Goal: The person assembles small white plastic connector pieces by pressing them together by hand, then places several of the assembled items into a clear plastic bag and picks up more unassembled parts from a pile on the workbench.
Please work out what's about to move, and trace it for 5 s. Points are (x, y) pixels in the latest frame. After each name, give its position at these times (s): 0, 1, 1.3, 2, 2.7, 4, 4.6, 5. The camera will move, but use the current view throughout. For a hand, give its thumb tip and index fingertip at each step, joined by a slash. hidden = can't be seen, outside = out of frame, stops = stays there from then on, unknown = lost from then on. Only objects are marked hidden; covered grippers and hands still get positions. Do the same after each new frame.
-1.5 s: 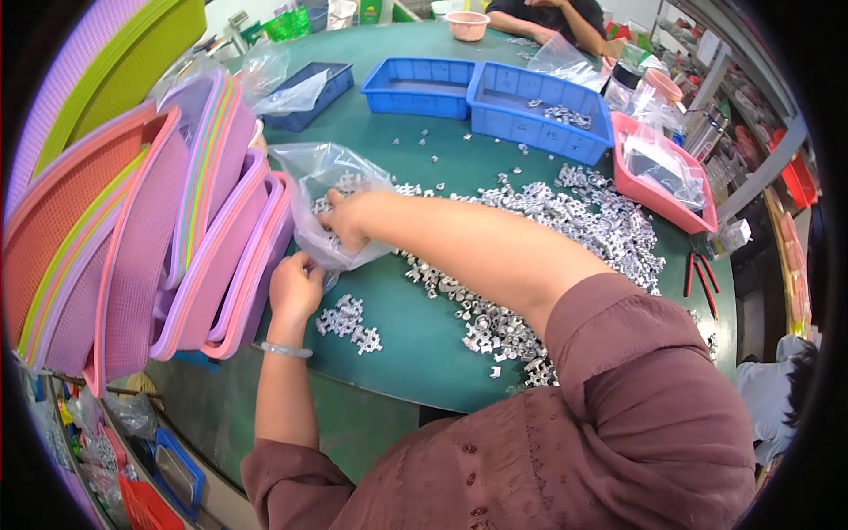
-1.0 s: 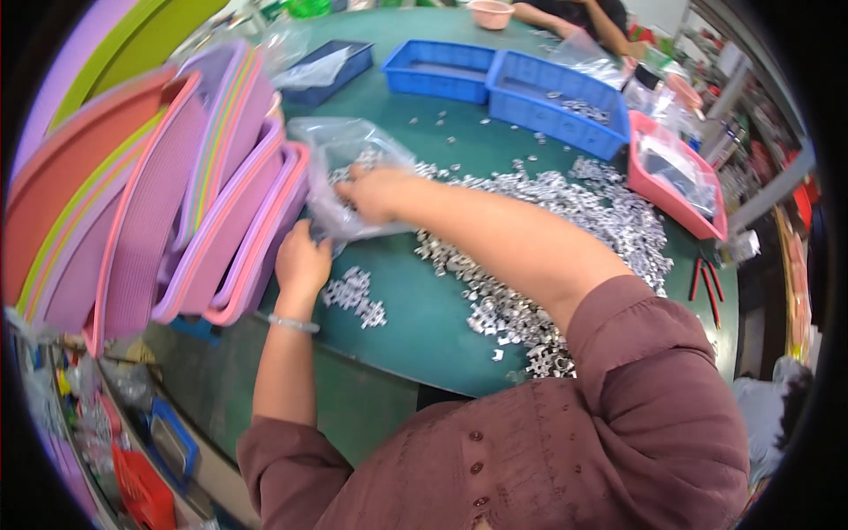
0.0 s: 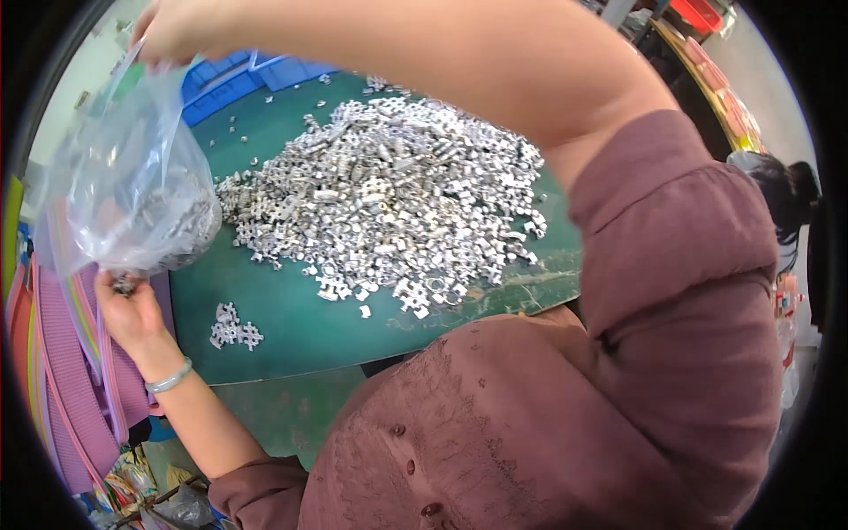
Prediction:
clear plastic bag: (132, 179) (597, 219) (541, 193) (619, 216) (507, 228) (565, 151) (558, 140) (561, 133)
handful of white connector pieces: (125, 282) hidden hidden hidden hidden (401, 79) (350, 18) outside
left hand: (104, 269)/(108, 263) (514, 247)/(516, 257) (459, 186)/(462, 195) (622, 172)/(622, 177) (423, 230)/(423, 182) (410, 25)/(409, 38) outside outside
right hand: (146, 64)/(137, 62) (638, 231)/(638, 207) (557, 235)/(551, 204) (543, 219)/(533, 215) (570, 319)/(571, 243) (638, 95)/(619, 86) (640, 63)/(622, 61) (651, 51)/(634, 43)

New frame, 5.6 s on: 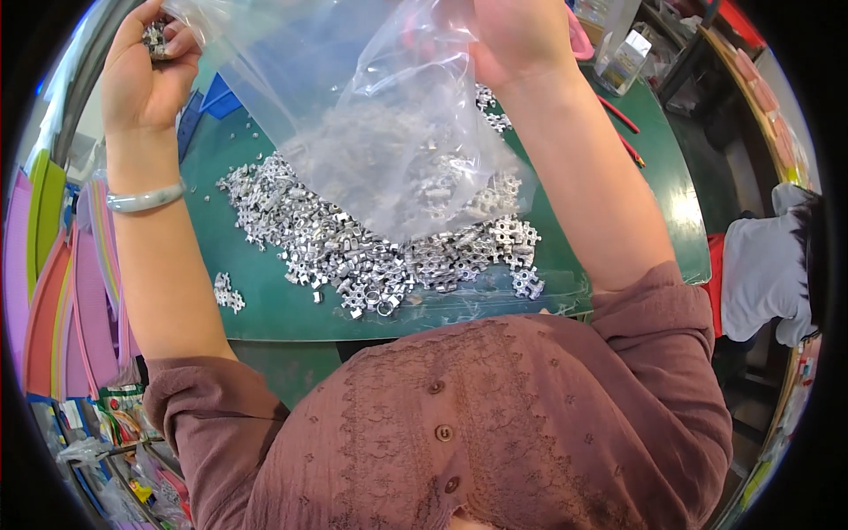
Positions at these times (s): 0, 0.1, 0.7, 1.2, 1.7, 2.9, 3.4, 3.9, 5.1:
clear plastic bag: (371, 113) (341, 103) (203, 159) (157, 193) (154, 228) (198, 235) (193, 268) stops
handful of white connector pieces: (159, 38) (137, 55) (173, 238) hidden hidden hidden (184, 257) (288, 270) (366, 242)
white plastic connector piece: hidden hidden hidden hidden hidden hidden (197, 238) (310, 245) (399, 216)
left hand: outside/(156, 8) (128, 16)/(139, 18) (190, 213)/(166, 193) (112, 203)/(122, 196) (74, 240)/(82, 230) (187, 242)/(189, 236) (165, 242)/(180, 217) (267, 254)/(294, 211) (324, 220)/(375, 218)
right hand: outside outside outside (177, 185)/(176, 189) (194, 231)/(196, 217) (230, 223)/(215, 228) (205, 230)/(202, 221) (331, 241)/(320, 229) (425, 217)/(414, 200)

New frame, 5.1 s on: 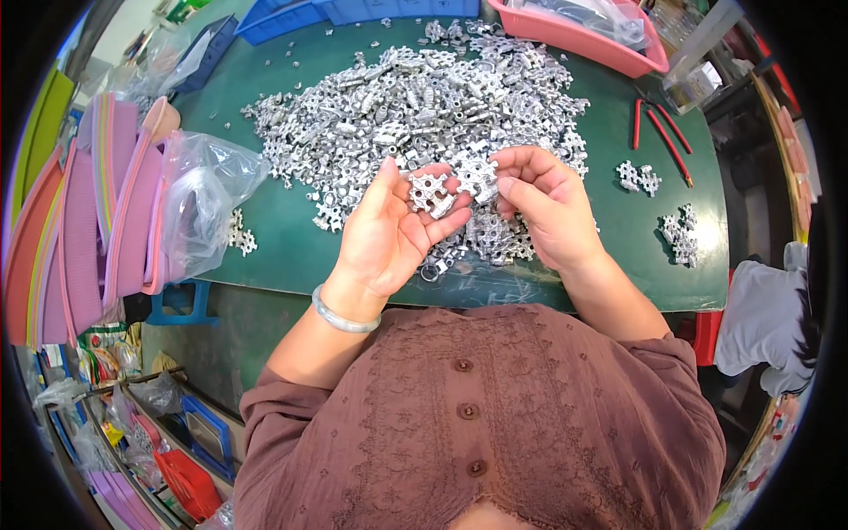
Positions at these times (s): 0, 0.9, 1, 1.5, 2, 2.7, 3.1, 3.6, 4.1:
handful of white connector pieces: (431, 195) (438, 232) (440, 232) (429, 248) (445, 273) (456, 271) (452, 245) (462, 250) (454, 251)
white plastic connector piece: hidden (484, 224) (484, 224) (489, 220) (489, 224) (496, 224) (493, 223) (496, 226) (452, 243)
left hand: (387, 160)/(444, 170) (469, 238)/(453, 220) (466, 241)/(454, 226) (460, 234)/(453, 225) (471, 253)/(473, 244) (470, 227)/(490, 235) (495, 243)/(481, 203) (506, 253)/(494, 217) (419, 198)/(455, 235)
right hand: (505, 181)/(495, 161) (511, 245)/(513, 214) (509, 244)/(511, 217) (515, 226)/(511, 206) (511, 203)/(502, 197) (515, 204)/(507, 197) (525, 214)/(513, 209) (520, 206)/(507, 199) (535, 177)/(527, 149)

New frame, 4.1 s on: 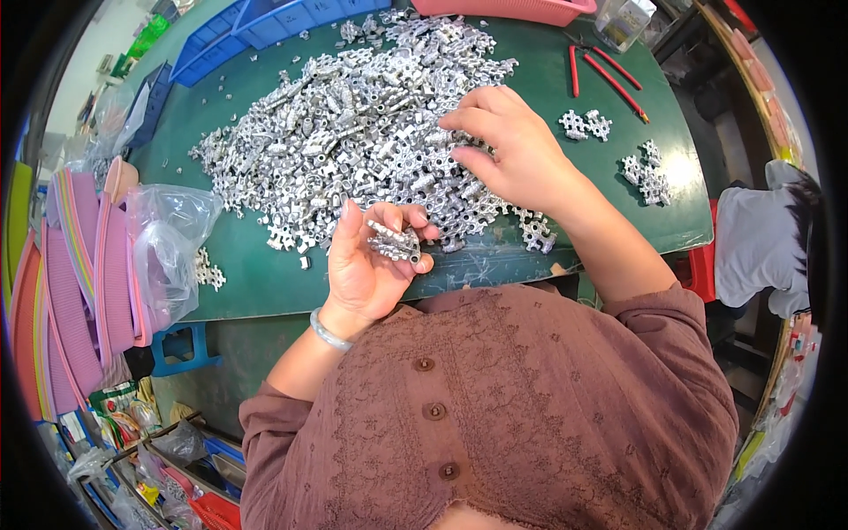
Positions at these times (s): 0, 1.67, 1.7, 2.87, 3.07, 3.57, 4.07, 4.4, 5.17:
handful of white connector pieces: (394, 244) (394, 217) (394, 218) (391, 217) (391, 216) (396, 228) (383, 217) (390, 215) (399, 203)
white plastic connector piece: (450, 143) (421, 177) (421, 177) (423, 173) (423, 173) (417, 191) (392, 203) (393, 195) hidden
white plastic connector piece: hidden hidden hidden hidden hidden hidden hidden (472, 140) (425, 174)
left hand: (347, 201)/(391, 228) (388, 165)/(401, 165) (388, 164)/(401, 164) (382, 166)/(406, 161) (383, 167)/(406, 161) (391, 171)/(422, 160) (371, 175)/(398, 161) (394, 197)/(401, 164) (396, 156)/(407, 157)
right hand: (465, 150)/(449, 123) (457, 173)/(440, 181) (458, 173)/(441, 179) (458, 172)/(444, 175) (457, 173)/(444, 173) (441, 213)/(441, 167) (490, 139)/(484, 118) (473, 149)/(471, 122) (457, 173)/(446, 170)

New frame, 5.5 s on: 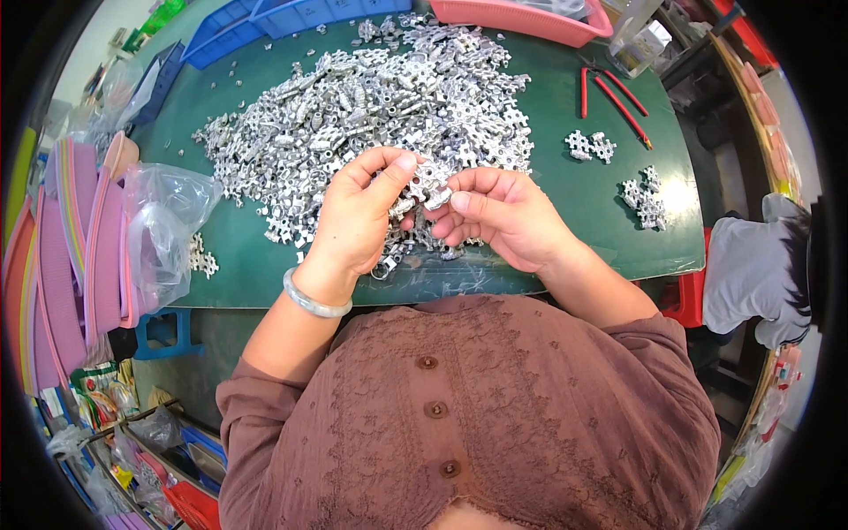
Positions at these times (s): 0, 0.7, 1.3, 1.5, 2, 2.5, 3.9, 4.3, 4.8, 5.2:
handful of white connector pieces: (401, 208) (401, 211) (401, 214) (401, 215) (403, 225) (402, 226) (395, 230) (390, 234) (384, 236) (355, 249)
white plastic connector piece: (431, 185) (433, 187) (436, 187) (436, 188) (436, 191) (432, 190) (659, 216) (658, 228) (666, 234) (660, 227)
left hand: (409, 157)/(421, 162) (408, 161)/(425, 164) (412, 172)/(426, 163) (412, 171)/(427, 161) (403, 170)/(430, 165) (402, 173)/(425, 168) (394, 183)/(411, 180) (391, 190)/(403, 183) (383, 193)/(397, 186) (348, 207)/(365, 197)
right hand: (460, 192)/(443, 193) (466, 194)/(449, 190) (468, 193)/(455, 192) (462, 203)/(454, 193) (452, 217)/(464, 175) (447, 220)/(459, 167) (652, 238)/(678, 220) (651, 251)/(678, 234) (662, 252)/(686, 239) (662, 242)/(678, 232)

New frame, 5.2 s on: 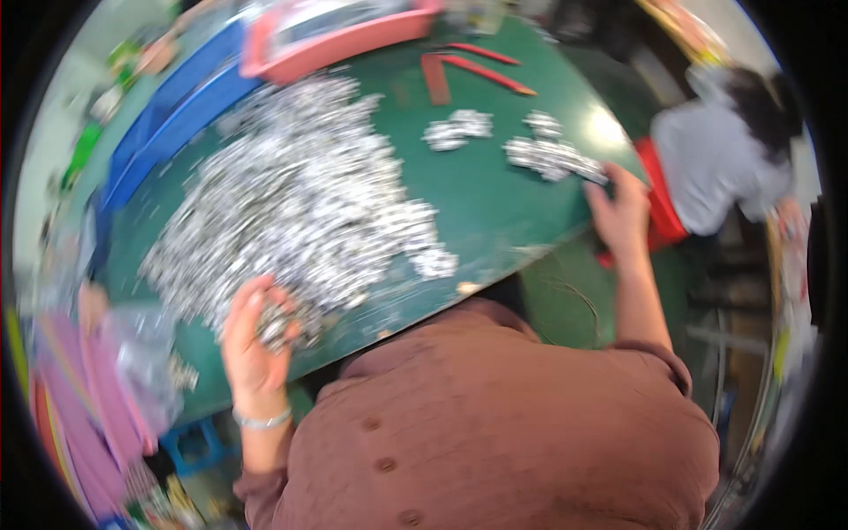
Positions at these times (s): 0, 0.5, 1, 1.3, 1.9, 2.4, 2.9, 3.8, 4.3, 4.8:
clear plastic bag: (143, 360) (143, 360) (128, 310) (136, 292) (129, 311) (125, 341) stops
handful of white connector pieces: (276, 325) (165, 389) hidden hidden hidden hidden hidden hidden hidden hidden
white plastic connector piece: hidden hidden hidden hidden hidden (383, 183) (356, 230) (301, 290) (303, 291) hidden
white plastic connector piece: hidden hidden hidden hidden hidden hidden hidden (295, 234) (311, 249) (329, 246)
left hand: (255, 292)/(268, 277) (153, 377)/(146, 353) (108, 334)/(96, 313) (118, 283)/(113, 269) (128, 319)/(122, 295) (135, 294)/(116, 280) (331, 259)/(333, 238) (286, 259)/(297, 248) (314, 265)/(320, 249) (328, 269)/(328, 247)
right hand: (598, 186)/(611, 168) (580, 142)/(580, 122) (520, 143)/(512, 126) (495, 147)/(486, 129) (418, 191)/(406, 170) (391, 195)/(372, 166) (370, 209)/(354, 193) (304, 219)/(301, 209) (322, 240)/(304, 235) (341, 232)/(323, 224)

